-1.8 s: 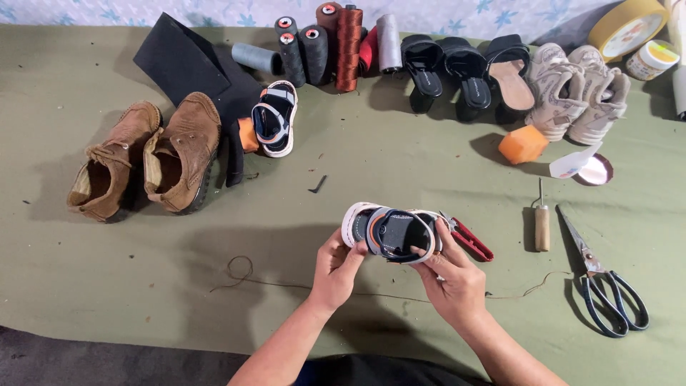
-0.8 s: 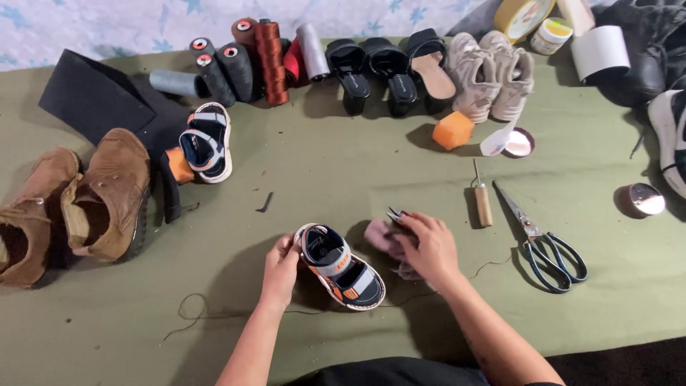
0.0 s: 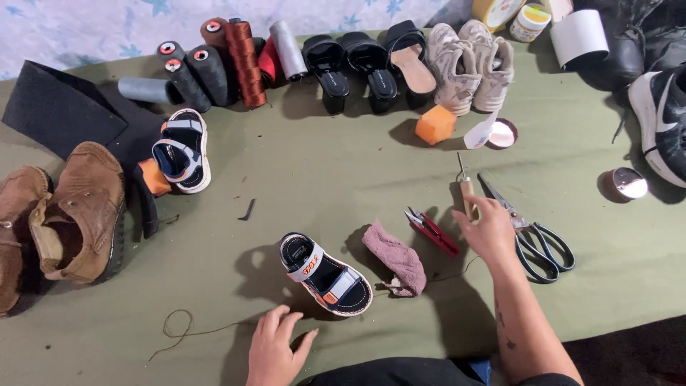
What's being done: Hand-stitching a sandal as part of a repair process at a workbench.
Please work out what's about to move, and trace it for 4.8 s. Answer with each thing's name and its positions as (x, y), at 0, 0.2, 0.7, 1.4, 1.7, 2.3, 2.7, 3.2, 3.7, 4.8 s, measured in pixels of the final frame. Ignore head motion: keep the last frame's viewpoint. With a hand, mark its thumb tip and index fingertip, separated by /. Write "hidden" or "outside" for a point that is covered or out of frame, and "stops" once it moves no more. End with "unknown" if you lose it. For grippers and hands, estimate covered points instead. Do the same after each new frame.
child's sandal with grey and orange straps: (326, 274) (326, 274) (326, 274) (329, 272) (337, 281) (354, 282) (355, 284) (357, 304) (356, 306) (364, 303)
wooden-handled awl: (467, 192) (465, 186) (454, 204) (373, 238) (330, 228) (385, 243) (385, 233) (381, 262) (396, 297) (371, 272)
length of brown thread: (220, 329) (220, 329) (219, 323) (240, 312) stops
left hand: (310, 327)/(299, 314) (310, 322)/(302, 311) (272, 303)/(277, 302) (285, 240)/(286, 248) (307, 261)/(299, 249) (331, 284)/(320, 254) (339, 288)/(337, 270) (332, 274)/(318, 261) (343, 274)/(349, 280) (357, 272)/(335, 255)
right hand: (455, 211)/(464, 197) (441, 211)/(449, 196) (455, 215)/(457, 195) (364, 254)/(363, 243) (319, 251)/(325, 223) (366, 258)/(366, 249) (362, 251)/(356, 243) (368, 270)/(374, 270) (374, 290)/(378, 290) (385, 282)/(370, 262)

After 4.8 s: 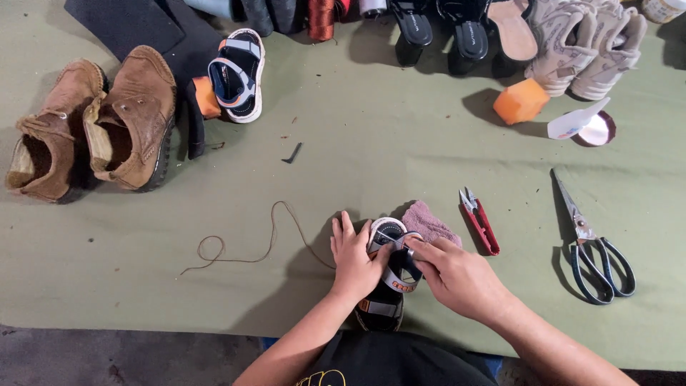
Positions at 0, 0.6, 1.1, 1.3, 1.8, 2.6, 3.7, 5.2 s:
left hand: (391, 244)/(370, 222) (390, 243)/(371, 218) (389, 243)/(372, 218) (390, 243)/(372, 218) (391, 247)/(372, 220) (376, 256)/(377, 217) (369, 249)/(378, 217) (372, 257)/(377, 219)
right hand: (421, 263)/(408, 239) (421, 262)/(409, 238) (422, 261)/(407, 241) (421, 261)/(407, 242) (419, 258)/(407, 242) (416, 255)/(409, 249) stops

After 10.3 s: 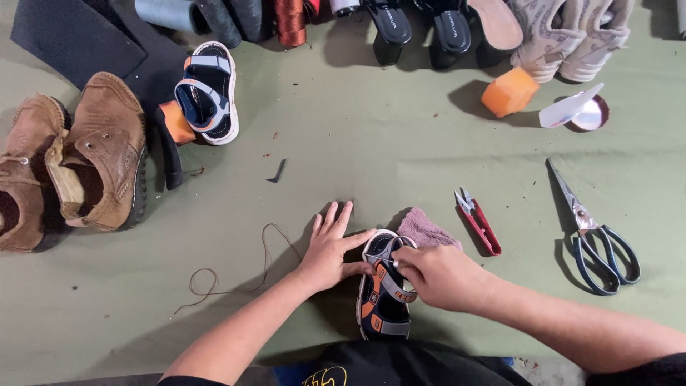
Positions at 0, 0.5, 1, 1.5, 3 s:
child's sandal with grey and orange straps: (385, 286) (384, 287) (385, 287) (387, 286) (383, 348)
wooden-handled awl: (397, 263) (399, 264) (395, 264) (406, 268) (407, 309)
length of brown thread: (264, 277) (264, 277) (264, 277) (264, 277) (318, 265)
left hand: (372, 267)/(375, 231) (375, 274)/(374, 232) (375, 273)/(374, 233) (350, 269)/(348, 239) (320, 261)/(302, 274)
right hand: (405, 266)/(401, 264) (403, 273)/(401, 261) (400, 275)/(401, 263) (409, 279)/(407, 262) (451, 313)/(437, 236)

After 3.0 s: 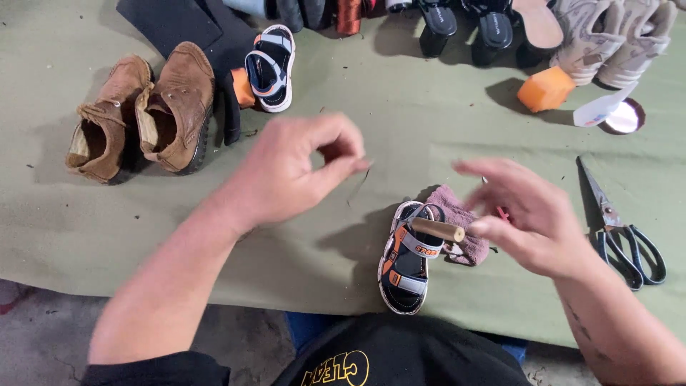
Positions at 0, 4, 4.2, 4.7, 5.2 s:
length of brown thread: (362, 174) (393, 118) (331, 196) (293, 187) (288, 189)
left hand: (366, 164)/(352, 169) (350, 3)/(357, 14) (258, 76)/(258, 84) (331, 211)/(334, 204) (335, 202)/(336, 204)
right hand: (472, 229)/(465, 167) outside/(465, 13) (439, 140)/(432, 91) (436, 243)/(439, 228) (438, 245)/(439, 230)

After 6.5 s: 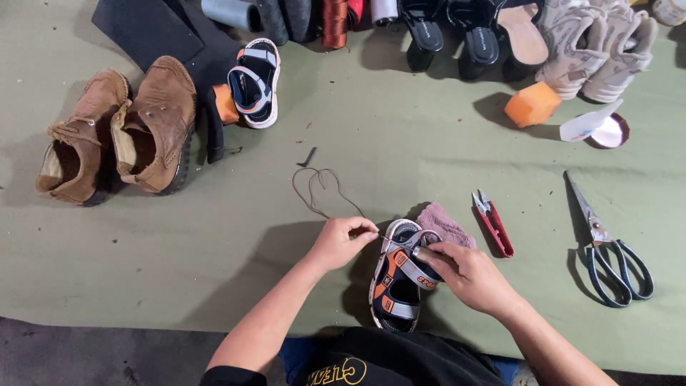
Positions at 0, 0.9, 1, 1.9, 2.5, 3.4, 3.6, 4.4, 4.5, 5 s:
left hand: (375, 234)/(376, 235) (364, 250)/(359, 241) (363, 250)/(358, 235) (377, 246)/(381, 242) (375, 247)/(393, 218) (374, 247)/(374, 249) (374, 241)/(374, 246) (380, 245)/(378, 250) (380, 244)/(376, 251) (366, 243)/(359, 245)

